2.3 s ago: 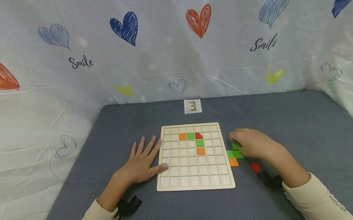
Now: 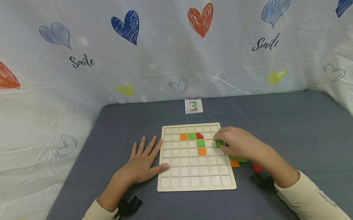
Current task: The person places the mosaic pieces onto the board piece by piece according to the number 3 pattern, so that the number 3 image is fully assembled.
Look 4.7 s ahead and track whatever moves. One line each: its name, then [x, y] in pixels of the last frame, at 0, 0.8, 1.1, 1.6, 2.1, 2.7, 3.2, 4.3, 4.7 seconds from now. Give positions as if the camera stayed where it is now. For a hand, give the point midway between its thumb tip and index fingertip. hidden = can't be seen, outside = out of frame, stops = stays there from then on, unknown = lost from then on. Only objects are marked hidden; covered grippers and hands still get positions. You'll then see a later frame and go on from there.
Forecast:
green square tile: [220, 144] [198, 151] [193, 152] stops
right hand: [217, 145] [199, 153] [195, 154] [194, 157] [209, 170] [229, 162] [235, 160] [234, 160] [230, 160]

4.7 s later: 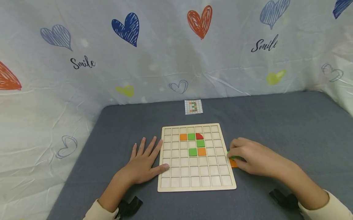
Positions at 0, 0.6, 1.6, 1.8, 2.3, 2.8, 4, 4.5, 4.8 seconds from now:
green square tile: [238, 158] [213, 161] [204, 160] stops
right hand: [229, 161] [211, 163] [203, 169] [209, 174] [226, 165] [235, 170] [251, 165] [248, 169] [249, 168]

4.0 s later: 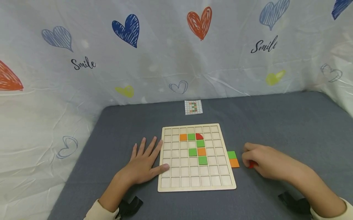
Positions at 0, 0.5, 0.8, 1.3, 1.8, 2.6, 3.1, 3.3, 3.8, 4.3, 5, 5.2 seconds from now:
red quarter-circle tile: [252, 164] [251, 163] [250, 163] [247, 161] [226, 167] [208, 172] [206, 173] [205, 173] [203, 173] [204, 170] stops
right hand: [251, 166] [248, 169] [248, 168] [244, 167] [225, 171] [208, 176] [202, 174] [201, 175] [202, 176] [232, 164] [231, 155] [230, 156]

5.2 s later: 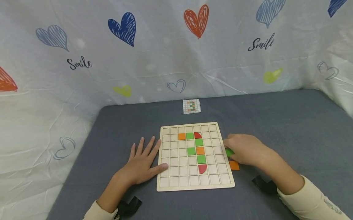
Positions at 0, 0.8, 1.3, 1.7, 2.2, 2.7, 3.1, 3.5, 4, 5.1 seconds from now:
green square tile: [229, 152] [227, 154] [224, 159] [202, 168] hidden hidden hidden [194, 170] stops
right hand: [229, 155] [230, 156] [224, 161] [205, 169] [191, 175] [194, 174] [200, 174] [212, 179] [211, 177] [210, 186]

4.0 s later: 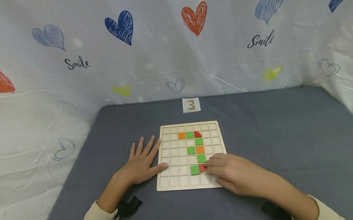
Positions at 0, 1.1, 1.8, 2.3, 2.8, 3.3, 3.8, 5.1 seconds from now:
orange square tile: [234, 164] [234, 164] [235, 167] [235, 168] [233, 167] [212, 169] [210, 169] [182, 173]
right hand: [211, 176] [210, 186] [239, 172] [235, 171] [232, 169] [213, 171] [210, 171] [182, 174]

